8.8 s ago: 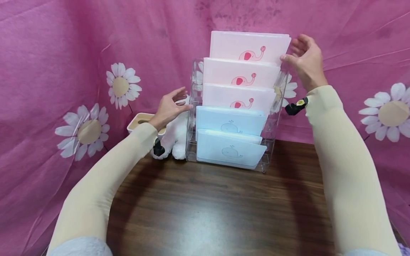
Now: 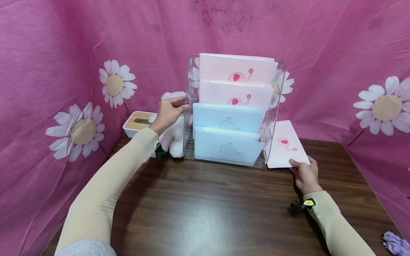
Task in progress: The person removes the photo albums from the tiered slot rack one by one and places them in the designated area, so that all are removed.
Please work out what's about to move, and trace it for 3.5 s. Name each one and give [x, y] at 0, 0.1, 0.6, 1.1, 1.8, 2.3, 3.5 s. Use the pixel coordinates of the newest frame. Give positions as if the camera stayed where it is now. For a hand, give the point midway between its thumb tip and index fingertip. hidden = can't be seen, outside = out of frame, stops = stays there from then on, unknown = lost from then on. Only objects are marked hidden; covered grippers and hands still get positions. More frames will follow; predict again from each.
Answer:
right hand: [301, 158] [301, 158] [301, 160] [304, 161] [316, 136] [329, 92] [278, 54]

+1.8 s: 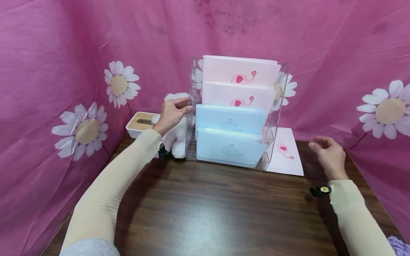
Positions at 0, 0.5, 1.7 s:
right hand: [319, 139] [332, 95] [281, 56]

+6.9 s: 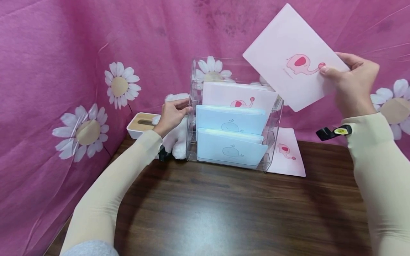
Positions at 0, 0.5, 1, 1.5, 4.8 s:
pink elephant photo album: [296, 58] [308, 62] [319, 68] [329, 74] [324, 148]
right hand: [331, 59] [345, 65] [359, 73] [367, 80] [350, 157]

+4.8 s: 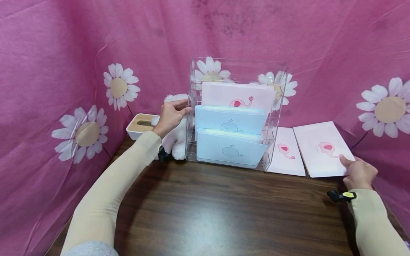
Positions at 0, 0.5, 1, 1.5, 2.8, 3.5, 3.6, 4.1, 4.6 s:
pink elephant photo album: [323, 147] [320, 150] [318, 152] [316, 153] [308, 164] stops

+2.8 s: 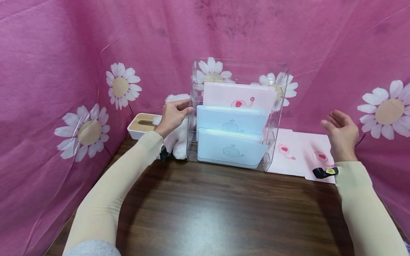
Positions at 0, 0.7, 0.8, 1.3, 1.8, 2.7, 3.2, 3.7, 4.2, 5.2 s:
pink elephant photo album: [238, 103] [238, 103] [238, 103] [238, 103] [238, 103] [234, 103] [233, 102] [235, 100] [238, 93] [251, 76]
right hand: [335, 114] [301, 83] [295, 81] [276, 83] [268, 86] [255, 91] [255, 89] [256, 86] [262, 79] [285, 62]

